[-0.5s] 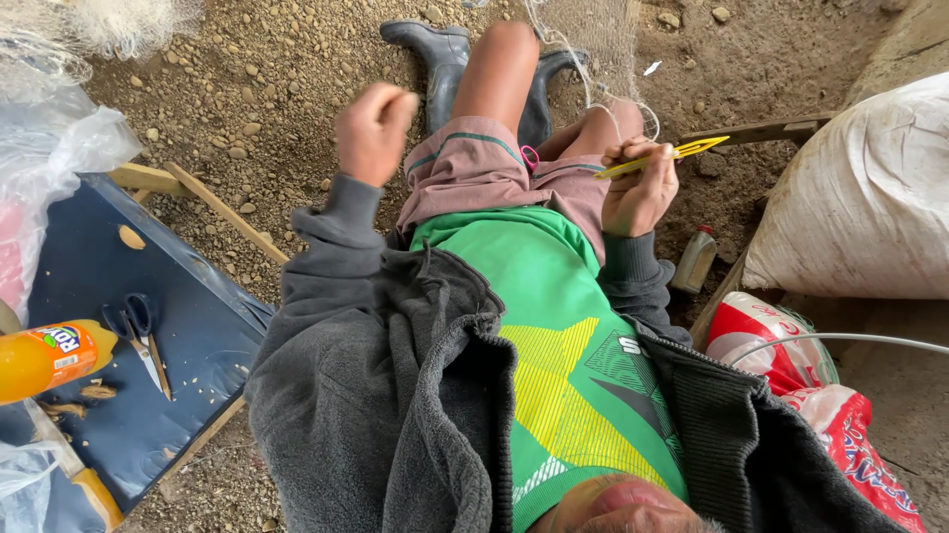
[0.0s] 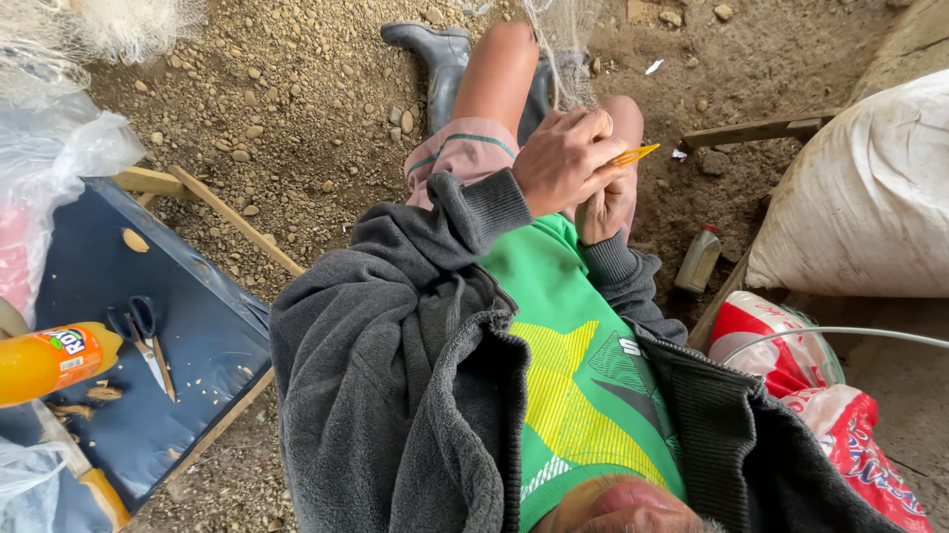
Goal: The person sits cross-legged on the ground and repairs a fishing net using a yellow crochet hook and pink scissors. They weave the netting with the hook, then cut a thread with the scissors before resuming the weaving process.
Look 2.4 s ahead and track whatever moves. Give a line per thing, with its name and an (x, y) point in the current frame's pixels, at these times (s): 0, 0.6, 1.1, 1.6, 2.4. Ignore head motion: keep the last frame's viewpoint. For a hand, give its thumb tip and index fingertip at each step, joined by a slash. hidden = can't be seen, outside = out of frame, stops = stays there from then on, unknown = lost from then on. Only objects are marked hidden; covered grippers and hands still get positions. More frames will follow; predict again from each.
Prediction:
yellow netting needle: (611, 163) (511, 98) (271, 55) (493, 139) (432, 122)
fishing net: (569, 52) (575, 62) (587, 56) (577, 55) (558, 92)
left hand: (623, 170)/(614, 152) (521, 96)/(530, 104) (287, 49)/(308, 40) (514, 115)/(532, 133) (439, 88)/(459, 87)
right hand: (605, 165)/(578, 168) (609, 149)/(608, 138) (625, 153)/(635, 136) (618, 134)/(609, 128) (606, 134)/(591, 129)

